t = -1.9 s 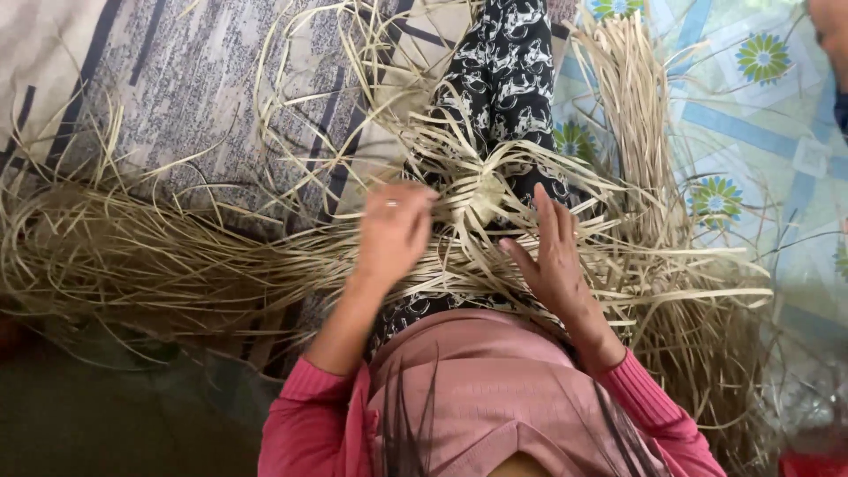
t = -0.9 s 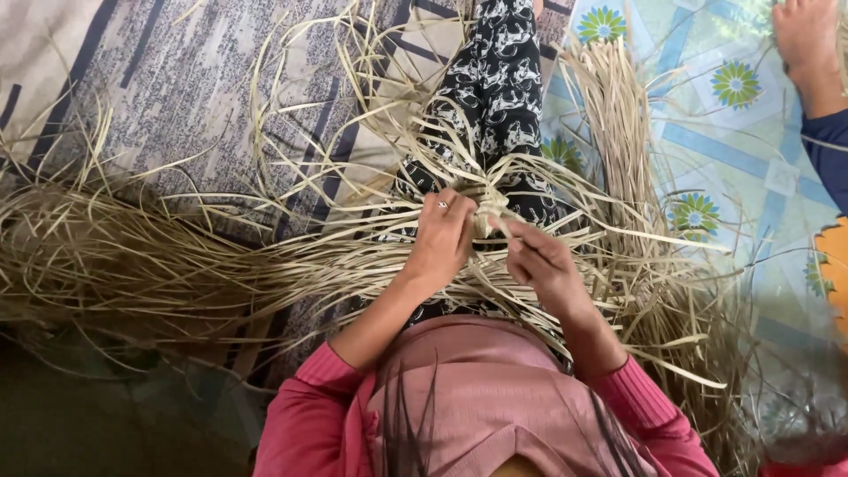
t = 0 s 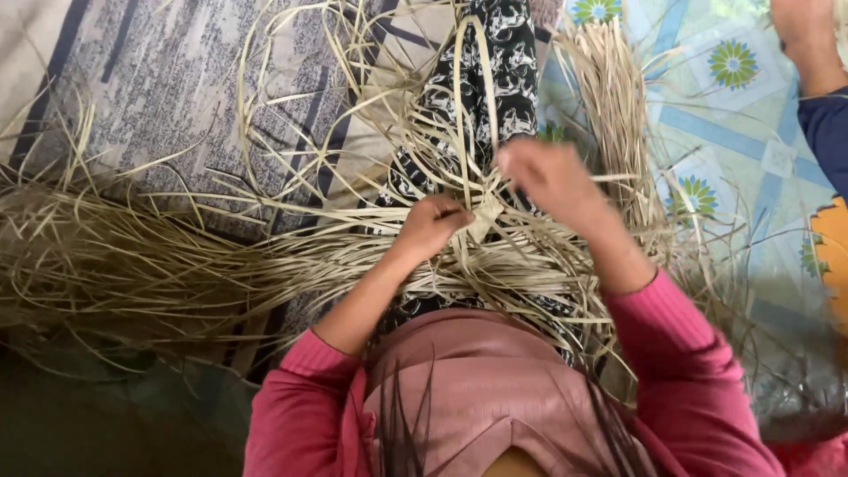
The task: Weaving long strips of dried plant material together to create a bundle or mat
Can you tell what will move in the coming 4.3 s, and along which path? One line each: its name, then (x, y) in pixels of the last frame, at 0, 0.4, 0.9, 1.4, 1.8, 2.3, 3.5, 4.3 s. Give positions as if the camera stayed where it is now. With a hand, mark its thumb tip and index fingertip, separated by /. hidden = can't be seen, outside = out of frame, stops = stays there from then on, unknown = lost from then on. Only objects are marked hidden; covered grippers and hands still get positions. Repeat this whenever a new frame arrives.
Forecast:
right hand: (508, 166)/(514, 181) (451, 244)/(474, 245) (634, 313)/(623, 308) (535, 222)/(533, 211) (479, 217)/(473, 212) (476, 221)/(480, 217) (493, 221)/(493, 214) (468, 245)/(474, 247)

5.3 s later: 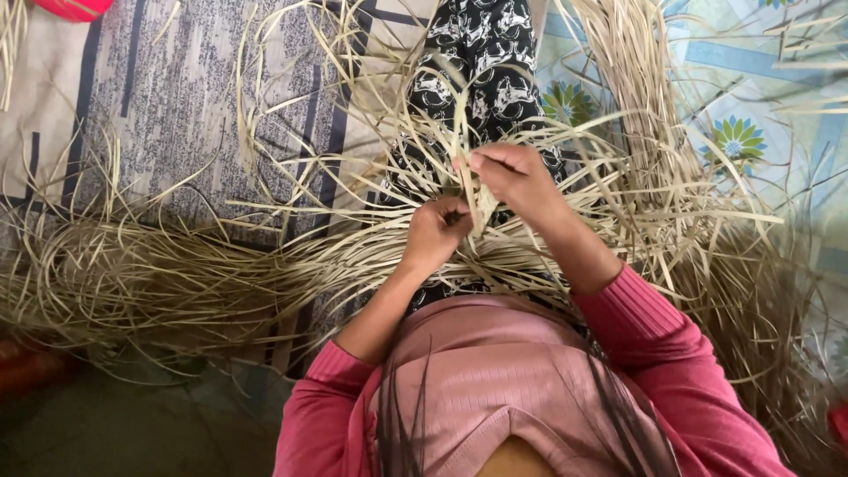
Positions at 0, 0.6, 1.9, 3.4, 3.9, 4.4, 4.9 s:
small woven straw piece with long loose strips: (480, 204) (476, 200) (465, 193) (469, 187) stops
left hand: (471, 219)/(472, 217) (474, 211)/(468, 214) (469, 207)/(459, 190) (440, 142)/(455, 76) (365, 112)/(365, 94) (464, 200)/(471, 191) (464, 198)/(463, 194)
right hand: (472, 168)/(459, 171) (473, 169)/(488, 181) (472, 198)/(464, 185) (474, 205)/(477, 197) (478, 193)/(470, 187) (483, 188)/(478, 183) (471, 208)/(481, 184)

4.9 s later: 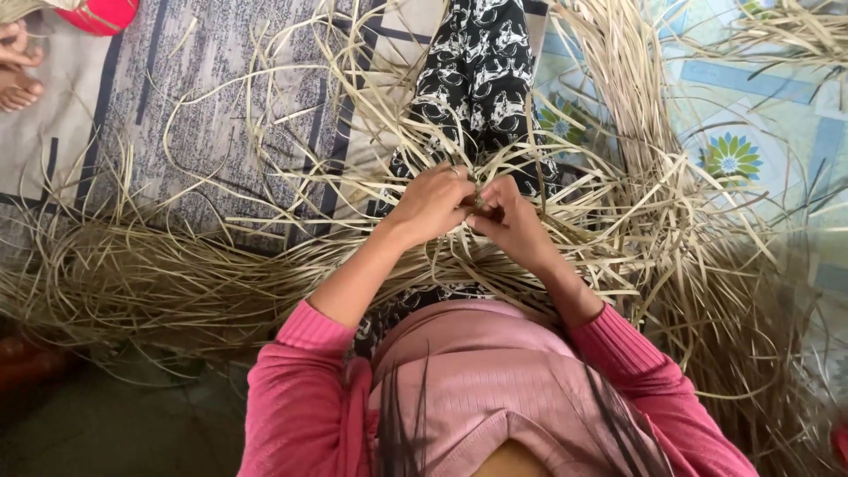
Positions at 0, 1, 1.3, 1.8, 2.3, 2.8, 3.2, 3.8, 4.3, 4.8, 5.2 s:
small woven straw piece with long loose strips: (474, 199) (468, 190) (468, 198) (475, 199) (470, 200) (470, 204) (473, 211) stops
left hand: (467, 208)/(466, 204) (220, 231)/(178, 240) (71, 211)/(36, 238) (456, 190)/(450, 188) (449, 205)/(448, 205) (460, 218)/(463, 219) (473, 229)/(465, 235) (471, 227)/(462, 237) (464, 221)/(459, 232) (458, 236)/(460, 232) (449, 233)/(449, 235)
right hand: (473, 217)/(483, 194) (474, 208)/(488, 194) (483, 223)/(490, 212) (496, 224)/(494, 209) (495, 183)/(498, 190) (485, 209)/(489, 211) (462, 256)/(468, 249) (460, 267)/(466, 274) (468, 241)/(472, 242) (469, 249)/(466, 241) (519, 222)/(510, 214)

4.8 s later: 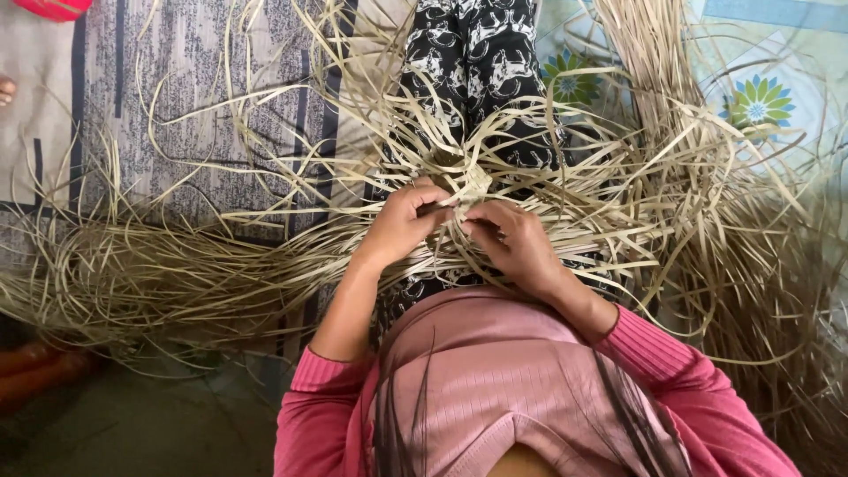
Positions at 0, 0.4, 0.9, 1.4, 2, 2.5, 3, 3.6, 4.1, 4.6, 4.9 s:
left hand: (456, 214)/(458, 209) (447, 210)/(447, 213) (457, 207)/(456, 207) (465, 219)/(460, 215) (472, 202)/(450, 222) (474, 203)/(446, 224) (453, 203)/(458, 222) (469, 211)/(462, 223) (472, 218)/(465, 216) (435, 201)/(440, 204) (437, 203)/(440, 204)
right hand: (468, 227)/(465, 219) (523, 194)/(511, 186) (494, 190)/(498, 176) (466, 217)/(473, 217) (447, 266)/(450, 273) (469, 265)/(466, 275) (499, 230)/(487, 213) (501, 236)/(490, 228) (487, 194)/(486, 194) (482, 189)/(475, 181) (460, 217)/(467, 214)

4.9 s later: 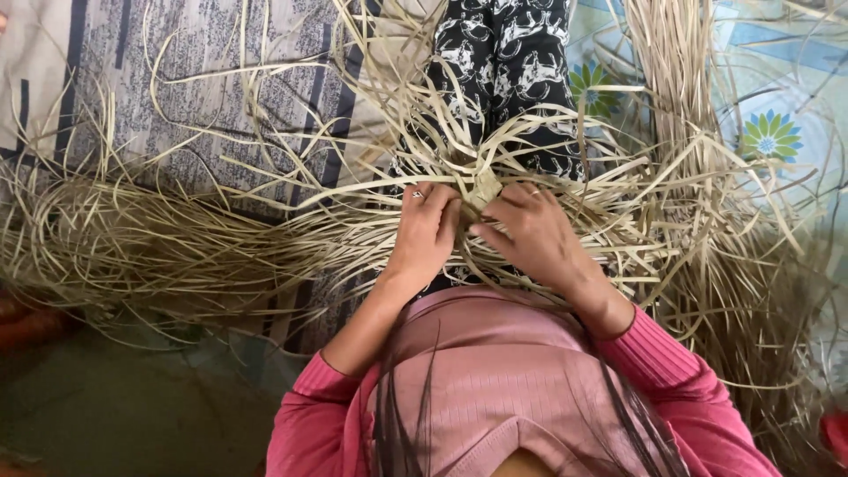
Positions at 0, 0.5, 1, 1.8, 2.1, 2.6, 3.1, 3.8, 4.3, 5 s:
left hand: (458, 201)/(461, 203) (456, 206)/(463, 200) (471, 208)/(469, 211) (462, 203)/(465, 209) (470, 208)/(470, 213) (458, 204)/(467, 211) (468, 206)/(469, 217) (480, 214)/(473, 222) (486, 205)/(478, 212) (484, 207)/(481, 217)
right hand: (480, 218)/(487, 216) (479, 210)/(471, 214) (477, 185)/(457, 183) (474, 211)/(475, 210) (479, 205)/(481, 200) (483, 231)/(486, 230) (503, 204)/(513, 202) (471, 201)/(462, 206) (487, 181)/(484, 168) (493, 145)/(486, 150)

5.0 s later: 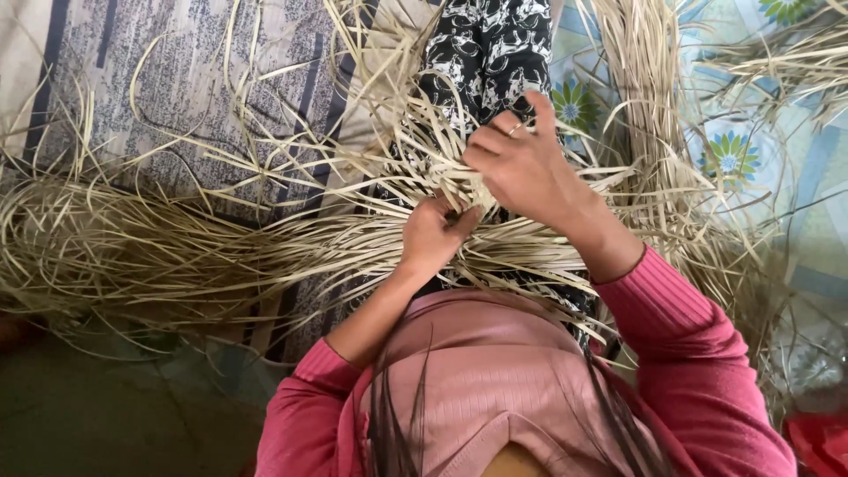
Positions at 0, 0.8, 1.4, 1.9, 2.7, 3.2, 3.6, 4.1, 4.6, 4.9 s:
left hand: (473, 211)/(470, 220) (473, 200)/(463, 222) (470, 198)/(465, 196) (454, 179)/(449, 162) (470, 200)/(447, 188) (254, 170)/(234, 177) (460, 197)/(456, 194) (458, 182)/(461, 190) (472, 203)/(468, 206) (470, 200)/(451, 212)
right hand: (484, 151)/(477, 155) (567, 167)/(604, 114) (474, 192)/(466, 185) (470, 205)/(466, 199) (486, 200)/(475, 190) (482, 204)/(477, 164) (480, 207)/(484, 192) (488, 192)/(448, 193) (536, 254)/(524, 251) (636, 296)/(625, 289)

